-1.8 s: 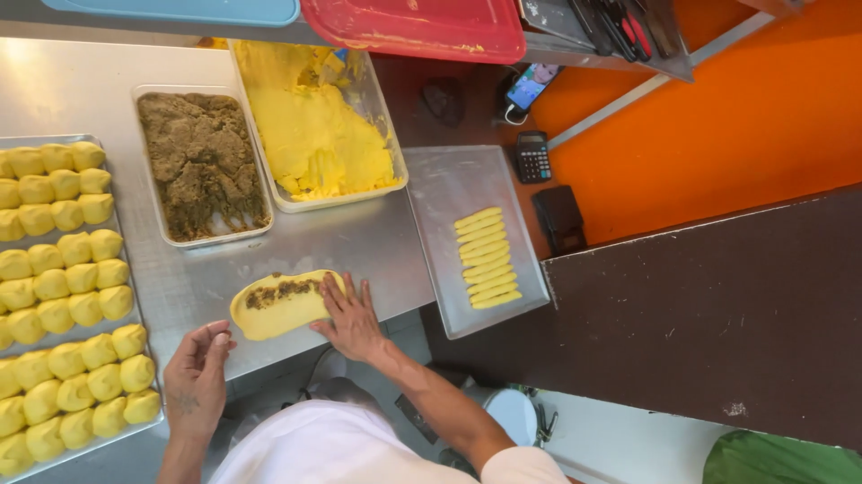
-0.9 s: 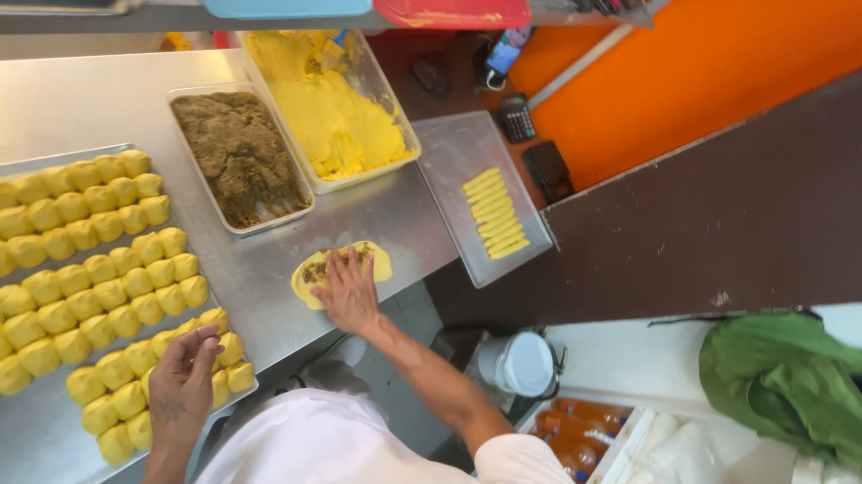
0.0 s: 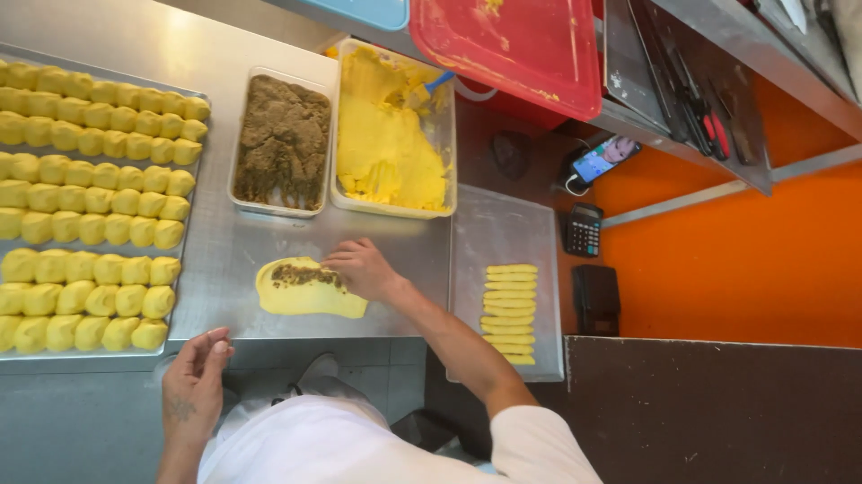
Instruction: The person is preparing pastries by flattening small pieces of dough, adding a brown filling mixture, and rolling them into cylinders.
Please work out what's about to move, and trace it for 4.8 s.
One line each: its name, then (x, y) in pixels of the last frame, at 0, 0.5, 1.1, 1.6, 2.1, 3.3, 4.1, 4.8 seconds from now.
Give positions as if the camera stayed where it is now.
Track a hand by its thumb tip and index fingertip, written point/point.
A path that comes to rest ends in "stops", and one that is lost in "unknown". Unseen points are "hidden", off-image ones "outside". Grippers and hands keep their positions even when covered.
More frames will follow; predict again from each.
yellow dough piece: (310, 289) (314, 291) (315, 285) (314, 283) (328, 286) (330, 288) (342, 300) (349, 325)
left hand: (220, 343)/(227, 332) (261, 282)/(267, 273) (213, 284)/(224, 279) (231, 305)/(243, 299) (310, 285)/(286, 252) (324, 291)/(291, 263) (340, 347)/(322, 318) (328, 353)/(325, 322)
right hand: (341, 269)/(322, 267) (341, 321)/(361, 286) (358, 304)/(357, 289) (332, 284)/(396, 270) (346, 329)/(354, 313) (437, 301)/(420, 295) (350, 317)/(336, 305) (382, 318)/(370, 304)

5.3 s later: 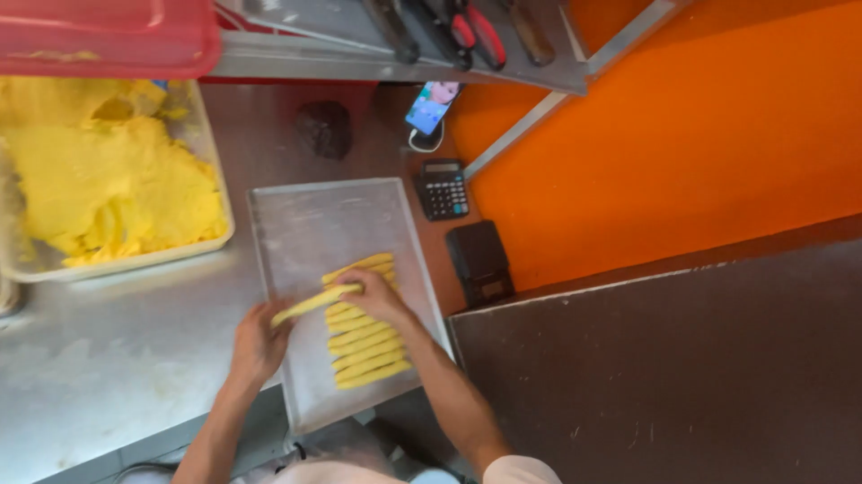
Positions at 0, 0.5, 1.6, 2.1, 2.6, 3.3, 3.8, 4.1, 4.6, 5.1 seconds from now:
yellow dough piece: (315, 301) (351, 260) (343, 260) stops
yellow dough piece: outside outside outside outside outside (61, 401) (88, 399) (66, 396) (52, 408) (47, 404)
left hand: (293, 320)/(291, 305) (322, 276)/(320, 270) outside outside outside (77, 375)/(86, 363) (101, 374)/(116, 360) (96, 388)/(99, 373) (31, 411)/(44, 398) (23, 400)/(33, 390)
right hand: (341, 298)/(336, 280) (373, 253)/(368, 248) (158, 267)/(141, 266) (114, 252)/(113, 258) (210, 349)/(154, 366) (49, 466)/(51, 419) (62, 452)/(73, 405) (54, 451)/(68, 401) (26, 435)/(34, 396) (60, 447)/(69, 403)

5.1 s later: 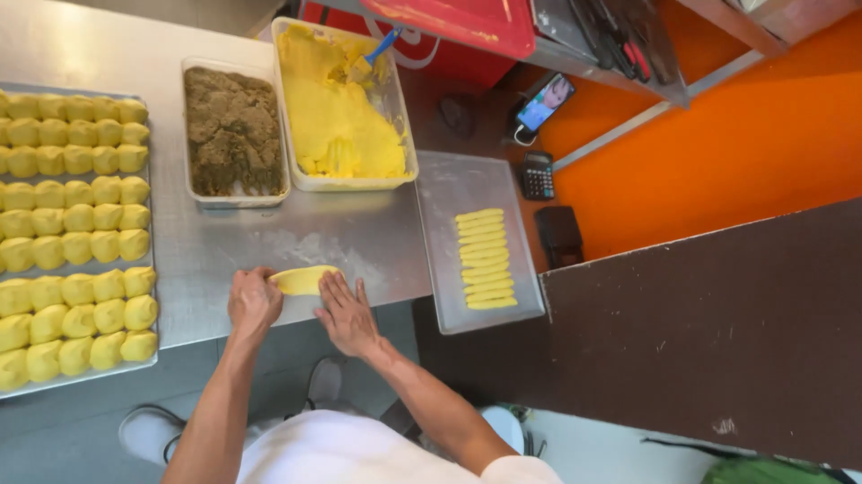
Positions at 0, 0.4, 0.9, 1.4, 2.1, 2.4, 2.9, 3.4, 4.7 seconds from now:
yellow dough piece: (303, 281) (316, 279) (293, 278) (306, 285) (290, 283) (290, 283) (290, 283) (290, 283) (282, 273)
left hand: (271, 281)/(272, 277) (296, 277)/(293, 272) (241, 302)/(237, 290) (300, 277)/(295, 258) (272, 249)/(251, 248) (259, 236)/(240, 229) (258, 240)/(240, 229) (255, 236)/(238, 218) (162, 411)/(170, 395)
right hand: (316, 310)/(320, 282) (306, 307)/(314, 277) (246, 321)/(246, 284) (353, 320)/(355, 287) (287, 244)/(308, 229) (289, 235)/(299, 213) (228, 224)/(212, 205) (234, 184)/(218, 182) (288, 297)/(265, 265)

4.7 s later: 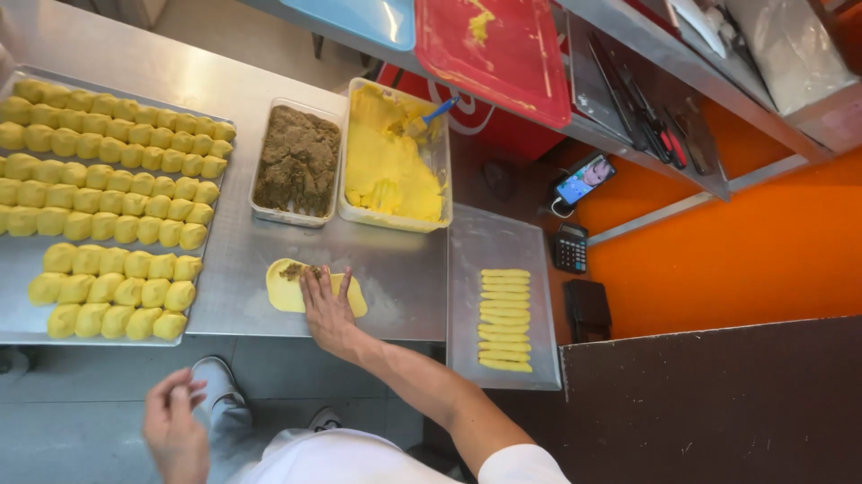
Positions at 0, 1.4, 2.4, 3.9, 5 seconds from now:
left hand: (176, 387)/(187, 374) (142, 258)/(155, 259) (125, 274)/(138, 276) (212, 292)/(219, 293) (159, 276)/(173, 273)
right hand: (314, 312)/(301, 278) (290, 300)/(321, 290) (280, 279)/(318, 273) (340, 307)/(341, 275) (267, 279)/(312, 278)

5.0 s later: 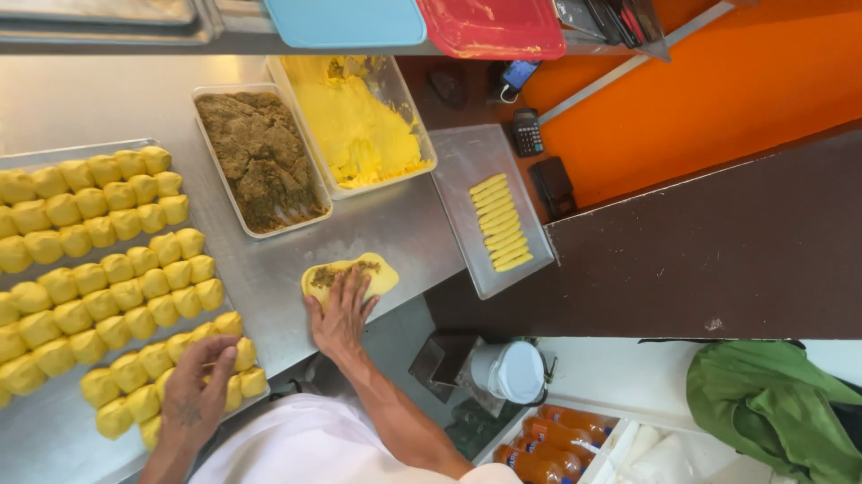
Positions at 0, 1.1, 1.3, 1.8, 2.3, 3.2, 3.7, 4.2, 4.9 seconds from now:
yellow dough piece: (349, 281) (341, 284) (351, 282) (351, 285) (356, 282) (357, 281) (363, 281) (353, 277) (371, 282)
left hand: (232, 353)/(238, 342) (207, 364)/(213, 356) (229, 359)/(235, 351) (261, 370)/(269, 364) (291, 356)/(299, 351) (316, 272)/(291, 254) (364, 307)/(335, 293) (333, 286)/(297, 272) (396, 318)/(364, 302)
right hand: (310, 297)/(342, 273) (336, 254)/(336, 227) (327, 304)/(351, 265) (371, 289)/(411, 262) (304, 306)/(319, 266) (374, 321)/(374, 281) (421, 281)/(416, 276) (319, 231)/(316, 191) (442, 248)/(423, 237)

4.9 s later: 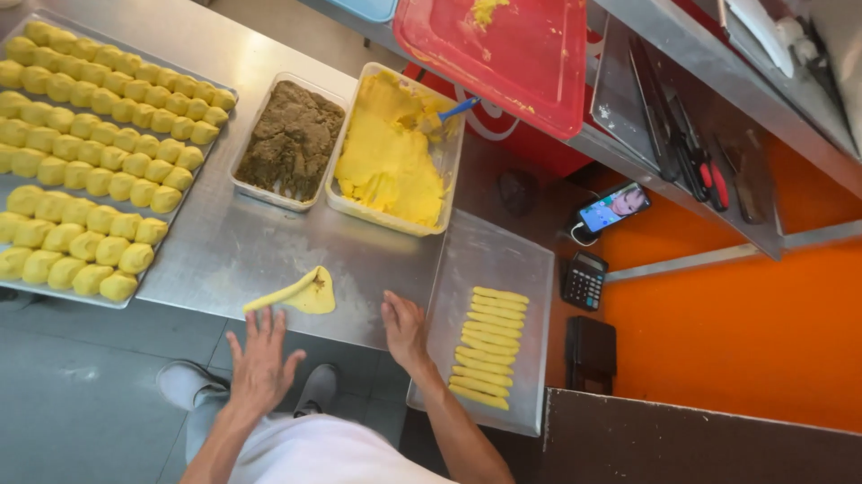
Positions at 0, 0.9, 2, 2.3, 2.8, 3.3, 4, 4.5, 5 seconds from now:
yellow dough piece: (294, 292) (310, 301) (310, 321) (465, 289) (488, 287) (493, 289) (501, 291) stops
left hand: (301, 353)/(280, 311) (299, 381)/(291, 334) (291, 335)/(291, 327) (447, 291)/(451, 282) (466, 290)/(467, 284) (498, 322)/(497, 313) (353, 292)/(372, 270) (100, 259)/(101, 253) (27, 262)/(11, 262)
right hand: (386, 307)/(384, 293) (339, 334)/(316, 304) (334, 319)/(326, 307) (483, 295)/(482, 280) (509, 292)/(503, 284) (426, 260)/(428, 260) (401, 234)/(395, 222) (367, 234)/(354, 224) (380, 235)/(386, 219)

